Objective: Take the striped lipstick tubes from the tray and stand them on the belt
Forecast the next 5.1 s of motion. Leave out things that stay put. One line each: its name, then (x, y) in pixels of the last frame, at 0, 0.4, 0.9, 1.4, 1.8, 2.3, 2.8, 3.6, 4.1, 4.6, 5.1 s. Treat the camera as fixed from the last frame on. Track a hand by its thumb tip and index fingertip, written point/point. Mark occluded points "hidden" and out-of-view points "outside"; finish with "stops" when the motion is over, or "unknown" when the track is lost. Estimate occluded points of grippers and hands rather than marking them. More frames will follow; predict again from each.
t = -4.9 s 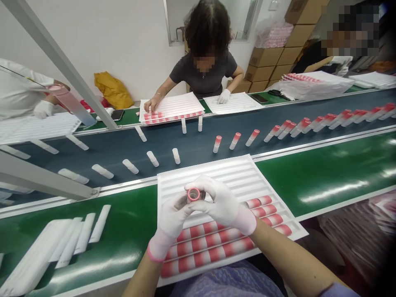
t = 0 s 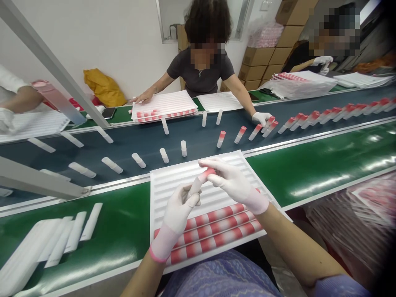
red-and-white lipstick sleeve: (209, 174) (204, 181) (195, 185) (193, 181) (194, 183) (217, 127) (225, 127) (246, 128) stops
white lipstick tube: (196, 186) (194, 191) hidden hidden hidden (213, 138) (220, 137) (242, 135) stops
red-and-white lipstick sleeve: hidden hidden hidden hidden hidden hidden hidden hidden hidden (199, 193) (227, 174)
white lipstick tube: (164, 155) (164, 155) (164, 155) (164, 155) (164, 155) (164, 155) (160, 154) hidden hidden hidden (208, 188)
white lipstick tube: (184, 148) (184, 148) (184, 148) (184, 148) (184, 148) (184, 148) (192, 139) hidden hidden hidden (146, 224)
left hand: (198, 192)/(197, 188) (202, 194)/(195, 190) (197, 197)/(192, 192) (199, 194)/(191, 189) (199, 195)/(193, 188) (187, 152)/(176, 142) (168, 159)/(169, 157) unknown
right hand: (207, 176)/(199, 166) (200, 186)/(193, 176) (185, 197)/(194, 189) (188, 193)/(186, 179) (187, 195)/(189, 187) (215, 135)/(216, 132) (195, 143)/(191, 142) unknown

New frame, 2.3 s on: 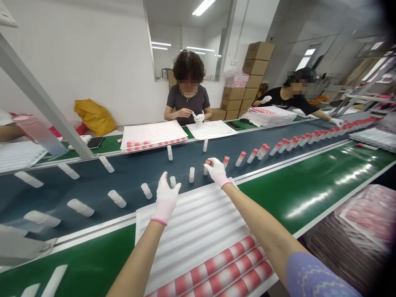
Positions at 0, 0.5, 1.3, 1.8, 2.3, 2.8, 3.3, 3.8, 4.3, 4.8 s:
red-and-white lipstick sleeve: (209, 163) (217, 165) (236, 170) stops
white lipstick tube: (205, 172) (214, 173) (233, 177) stops
red-and-white lipstick sleeve: hidden hidden hidden hidden (202, 281) (239, 246) (207, 243) (196, 243) (203, 170) (219, 170)
white lipstick tube: (173, 181) (152, 197) hidden hidden hidden (210, 252) (194, 246) (199, 197) (202, 178) (216, 177)
white lipstick tube: (192, 174) (188, 175) hidden hidden hidden (127, 295) (127, 295) (127, 295) (127, 295) (127, 282)
left hand: (179, 183)/(167, 173) (159, 196)/(160, 192) unknown
right hand: (206, 164)/(207, 161) (187, 173)/(183, 172) unknown

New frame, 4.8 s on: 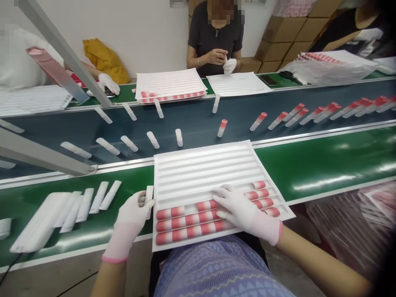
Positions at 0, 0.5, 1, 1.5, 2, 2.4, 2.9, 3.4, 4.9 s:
red-and-white lipstick sleeve: hidden (223, 164) (219, 163) (215, 170) (227, 130) (260, 117) stops
white lipstick tube: (149, 199) (191, 181) (204, 183) (203, 180) (218, 138) (255, 125) stops
red-and-white lipstick sleeve: hidden hidden hidden hidden hidden hidden (229, 198) (224, 162) (210, 157)
white lipstick tube: (179, 138) (179, 138) (179, 138) (179, 138) (179, 138) (198, 124) (194, 167) (208, 173) hidden
left hand: (151, 199)/(147, 194) (188, 177)/(193, 173) (201, 176)/(207, 176) (202, 180)/(207, 175) (201, 160)/(189, 143) (202, 135)/(200, 131) (192, 167)/(192, 164) (206, 178)/(206, 172) (206, 168)/(196, 151)
right hand: (220, 208)/(215, 206) (219, 163)/(216, 148) (210, 164)/(207, 155) (202, 178)/(201, 167) (214, 143)/(215, 136) (220, 133)/(227, 122) (227, 198)/(225, 201) (219, 166)/(212, 149) (203, 160)/(205, 156)

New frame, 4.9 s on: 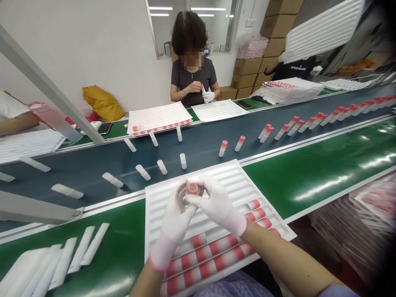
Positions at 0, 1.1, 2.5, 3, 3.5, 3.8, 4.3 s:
red-and-white lipstick sleeve: (193, 188) (232, 150) stops
red-and-white lipstick sleeve: hidden (192, 205) (196, 150) (218, 149) stops
white lipstick tube: (183, 161) (173, 207) (195, 159) (215, 157) stops
white lipstick tube: (162, 167) (162, 167) (180, 161) (164, 178) (148, 214) (171, 212) (182, 209)
left hand: (195, 197)/(184, 179) (177, 203)/(181, 197) (187, 165)/(176, 155) (169, 182)/(169, 172) (157, 215)/(156, 207) (181, 215)/(176, 211) (193, 209)/(187, 204)
right hand: (190, 189)/(191, 184) (198, 208)/(193, 200) (195, 152)/(195, 148) (188, 245)/(173, 246) unknown

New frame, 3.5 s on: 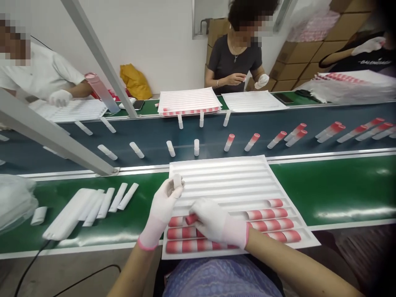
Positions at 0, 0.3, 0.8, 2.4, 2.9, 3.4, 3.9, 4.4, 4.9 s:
red-and-white lipstick sleeve: hidden (215, 171) (219, 176) (233, 140) stops
white lipstick tube: (178, 182) (199, 185) (210, 185) (232, 146) stops
red-and-white lipstick sleeve: hidden hidden hidden (176, 219) (190, 174) (209, 176) (204, 182) (204, 179) (223, 140)
white lipstick tube: (197, 148) (197, 148) (197, 148) (168, 163) (170, 191) (200, 188) hidden hidden hidden
white lipstick tube: (171, 148) (171, 148) (171, 148) (171, 148) (171, 148) (171, 148) (171, 148) (171, 148) (207, 143)
left hand: (183, 186)/(181, 180) (205, 192)/(200, 188) (218, 189)/(212, 184) (171, 165)/(173, 159) (174, 191)/(183, 186) (200, 190)/(206, 191) (204, 190)/(208, 183) (210, 189)/(210, 181) (210, 146)/(210, 144)

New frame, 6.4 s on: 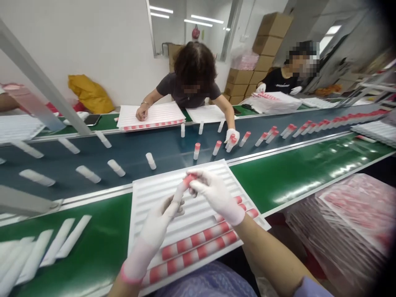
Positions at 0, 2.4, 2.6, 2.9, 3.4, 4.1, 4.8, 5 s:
red-and-white lipstick sleeve: (188, 181) (168, 191) (179, 159) (188, 144) (192, 149) stops
white lipstick tube: (179, 195) hidden (176, 168) (187, 154) (191, 157) stops
red-and-white lipstick sleeve: hidden hidden hidden hidden (220, 219) (188, 187) (175, 201) (174, 200)
white lipstick tube: (150, 161) (150, 161) (150, 161) (150, 161) (149, 181) (174, 204) hidden hidden
left hand: (178, 198)/(182, 195) (180, 196)/(180, 201) (180, 188)/(171, 176) (177, 160)/(167, 150) (153, 183)/(156, 179) (181, 204)/(184, 201) (180, 206)/(179, 200) (178, 204)/(176, 198)
right hand: (189, 184)/(186, 176) (168, 203)/(169, 198) (179, 172)/(180, 166) (187, 148)/(188, 143) (222, 220)/(219, 221) (192, 187)/(184, 174) (174, 206)/(165, 194) (172, 206)/(164, 193)

